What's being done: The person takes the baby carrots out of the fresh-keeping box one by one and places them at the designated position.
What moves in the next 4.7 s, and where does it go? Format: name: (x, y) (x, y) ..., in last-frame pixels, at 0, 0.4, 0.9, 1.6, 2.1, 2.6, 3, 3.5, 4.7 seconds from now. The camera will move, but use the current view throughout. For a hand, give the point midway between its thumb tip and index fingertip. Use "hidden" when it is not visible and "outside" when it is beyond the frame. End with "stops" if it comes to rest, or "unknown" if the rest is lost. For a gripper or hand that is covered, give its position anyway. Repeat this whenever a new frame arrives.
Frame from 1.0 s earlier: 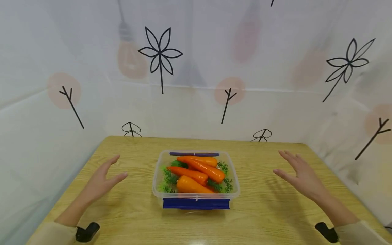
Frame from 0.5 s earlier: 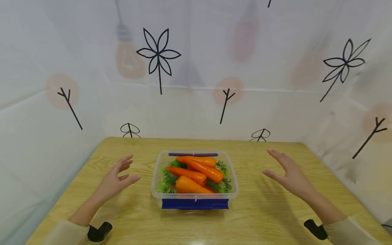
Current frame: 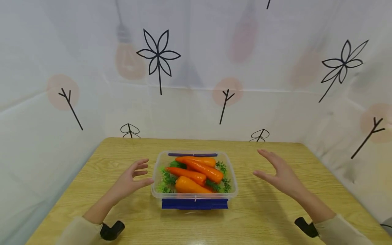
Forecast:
dark orange carrot with green leaves: (204, 169) (204, 169) (204, 169) (204, 169) (204, 169) (204, 169) (204, 169) (204, 168) (209, 153)
right hand: (262, 162) (254, 163) (245, 164) (233, 167) (225, 168) (217, 173) (216, 177) (213, 177) (220, 161)

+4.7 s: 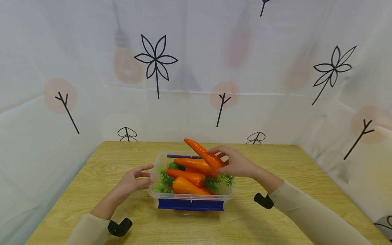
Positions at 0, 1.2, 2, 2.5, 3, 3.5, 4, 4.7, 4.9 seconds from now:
dark orange carrot with green leaves: (206, 154) (235, 156) (243, 165) (244, 170) (242, 173) (237, 174) stops
right hand: (217, 163) (243, 164) (250, 171) (251, 173) (249, 176) (251, 167) (249, 158) (236, 153) (230, 153)

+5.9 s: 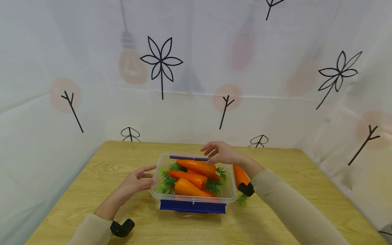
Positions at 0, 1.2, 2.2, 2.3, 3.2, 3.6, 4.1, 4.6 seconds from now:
light orange carrot with green leaves: (198, 167) (198, 169) (202, 156) (203, 155) (224, 153) (235, 156) (245, 160) (251, 166)
right hand: (209, 158) (208, 171) (209, 159) (210, 157) (230, 156) (241, 158) (251, 163) (259, 168)

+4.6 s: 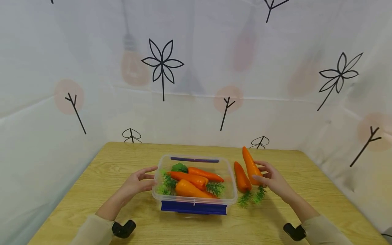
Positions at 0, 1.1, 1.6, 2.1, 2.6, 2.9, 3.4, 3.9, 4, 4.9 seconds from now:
light orange carrot with green leaves: (252, 167) (254, 174) (252, 175) stops
right hand: (260, 169) (260, 179) (260, 179) (263, 171) (260, 165) (256, 163) (246, 160) (233, 159) (231, 159) (205, 163)

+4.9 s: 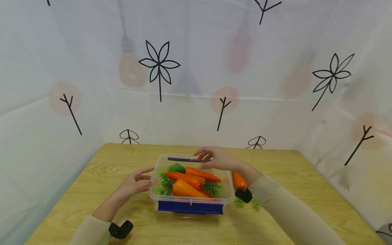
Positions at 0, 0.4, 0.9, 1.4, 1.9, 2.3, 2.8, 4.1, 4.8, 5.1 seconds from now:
dark orange carrot with green leaves: (188, 179) (188, 179) (187, 178) (186, 179) (186, 174) (187, 168) (198, 165) (235, 153) (250, 162) (256, 168)
right hand: (202, 162) (194, 170) (192, 180) (192, 182) (195, 176) (198, 171) (209, 169) (245, 159) (260, 166) (265, 170)

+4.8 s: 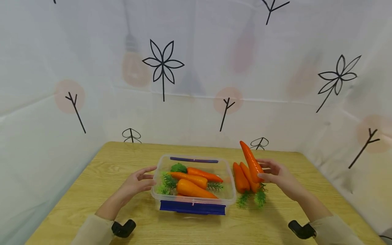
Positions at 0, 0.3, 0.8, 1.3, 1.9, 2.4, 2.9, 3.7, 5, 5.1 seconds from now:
dark orange carrot with green leaves: (253, 163) (260, 170) (264, 176) (262, 181) stops
right hand: (263, 168) (268, 172) (273, 177) (270, 181) (273, 180) (273, 172) (265, 165) (245, 161) (201, 170) (199, 173)

